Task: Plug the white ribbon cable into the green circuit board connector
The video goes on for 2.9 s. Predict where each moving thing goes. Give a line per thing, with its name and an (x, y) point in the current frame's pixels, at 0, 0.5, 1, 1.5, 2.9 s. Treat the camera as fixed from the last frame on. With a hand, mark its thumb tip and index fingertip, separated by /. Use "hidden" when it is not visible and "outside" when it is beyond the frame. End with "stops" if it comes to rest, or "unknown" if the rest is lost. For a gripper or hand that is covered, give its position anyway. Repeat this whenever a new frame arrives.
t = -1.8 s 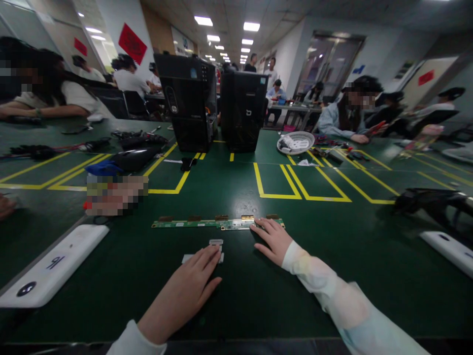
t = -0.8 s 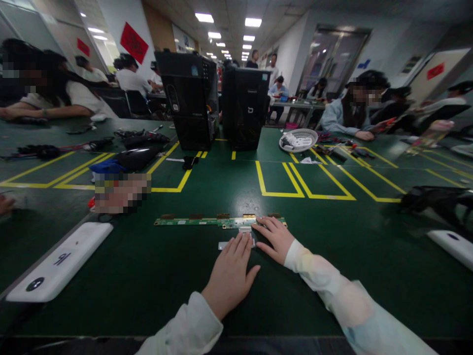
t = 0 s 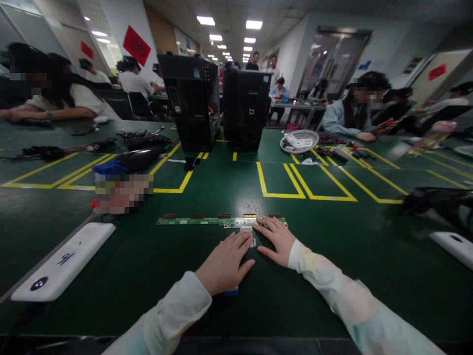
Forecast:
left hand: (254, 263)/(254, 238) (258, 267)/(255, 237) (252, 255)/(255, 237) (253, 254)/(254, 235) (190, 263)/(189, 243)
right hand: (258, 248)/(252, 225) (258, 248)/(252, 225) (258, 248)/(253, 225) (258, 248)/(253, 225) (253, 254)/(244, 235)

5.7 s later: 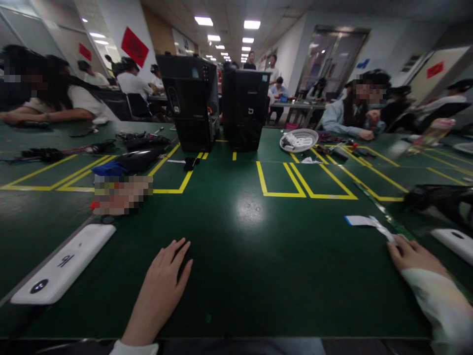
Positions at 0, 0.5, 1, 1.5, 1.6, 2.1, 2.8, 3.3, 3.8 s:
white ribbon cable: hidden (368, 227) (341, 223) (260, 221) (240, 227) (212, 257) stops

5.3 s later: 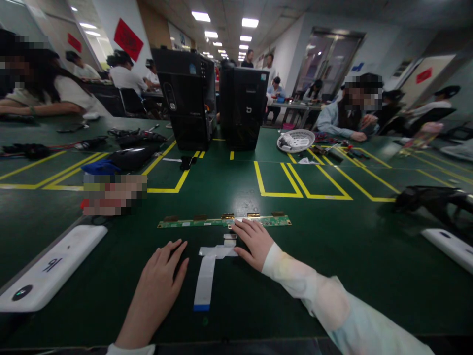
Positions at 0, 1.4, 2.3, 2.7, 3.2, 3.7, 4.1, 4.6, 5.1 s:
white ribbon cable: (209, 258) (228, 256) (235, 252) (234, 251) (234, 250) (234, 251) (233, 251) (239, 254) (309, 273)
long green circuit board: (225, 222) (229, 221) (227, 219) (227, 220) (227, 220) (228, 222) (226, 223) (229, 224) (301, 238)
left hand: (187, 261)/(185, 242) (249, 271)/(254, 248) (255, 262)/(255, 239) (253, 258)/(256, 240) (253, 258)/(257, 237) (208, 271)/(213, 249) (177, 267)/(177, 247) (181, 264)/(181, 245) (182, 263)/(181, 243)
right hand: (234, 249)/(231, 227) (261, 241)/(254, 227) (262, 243)/(255, 228) (263, 244)/(255, 228) (263, 240)/(254, 227) (263, 239)/(254, 227) (259, 245)/(248, 235) (258, 256)/(249, 239) (338, 289)/(324, 263)

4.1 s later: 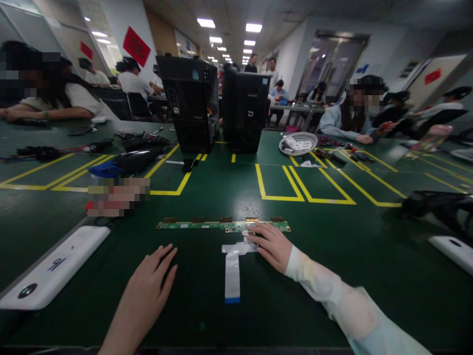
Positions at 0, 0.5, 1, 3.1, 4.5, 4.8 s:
white ribbon cable: (232, 255) (238, 259) (309, 279) hidden (191, 258) (179, 281)
long green circuit board: (224, 227) (228, 228) (302, 243) hidden (386, 227) (386, 227)
left hand: (176, 269)/(177, 249) (180, 267)/(181, 248) (181, 265)/(181, 246) (181, 266)/(181, 246) (175, 259)/(180, 246) (175, 261)/(181, 247)
right hand: (259, 249)/(247, 239) (257, 260)/(249, 243) (340, 298)/(325, 270) unknown

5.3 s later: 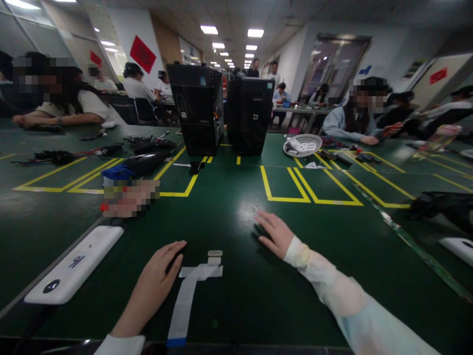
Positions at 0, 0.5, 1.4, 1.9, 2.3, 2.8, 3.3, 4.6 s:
white ribbon cable: (190, 279) (190, 279) (190, 279) (190, 279) (190, 279) (190, 279) (190, 279) (233, 250)
long green circuit board: (396, 228) (397, 228) (347, 239) (284, 224) (235, 226) (227, 225) (229, 225) (230, 223)
left hand: (182, 256)/(185, 244) (185, 258)/(186, 244) (186, 258)/(187, 244) (186, 258)/(186, 244) (186, 258)/(187, 244) (186, 258)/(187, 244) (196, 273)/(207, 258) (265, 271)/(258, 244)
right hand: (261, 237)/(256, 218) (372, 219)/(391, 220) (357, 264)/(350, 244) (295, 244)/(287, 231) (239, 251)/(237, 231) (232, 253)/(230, 233) (265, 243)/(257, 228) (263, 244)/(256, 230)

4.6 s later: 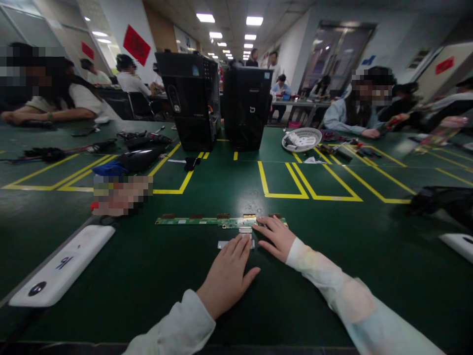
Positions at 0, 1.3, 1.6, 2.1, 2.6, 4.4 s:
white ribbon cable: (228, 248) (228, 247) (228, 247) (229, 249) (229, 249) (373, 238)
long green circuit board: (222, 222) (222, 222) (222, 221) (221, 222) (222, 221) (404, 241)
left hand: (260, 270)/(254, 242) (255, 260)/(253, 239) (256, 261)/(253, 239) (226, 251)/(227, 233) (180, 267)/(179, 247) (188, 260)/(184, 241)
right hand: (258, 242)/(252, 227) (259, 246)/(252, 227) (258, 247)/(252, 227) (259, 243)/(252, 227) (252, 253)/(242, 236) (387, 254)/(396, 249)

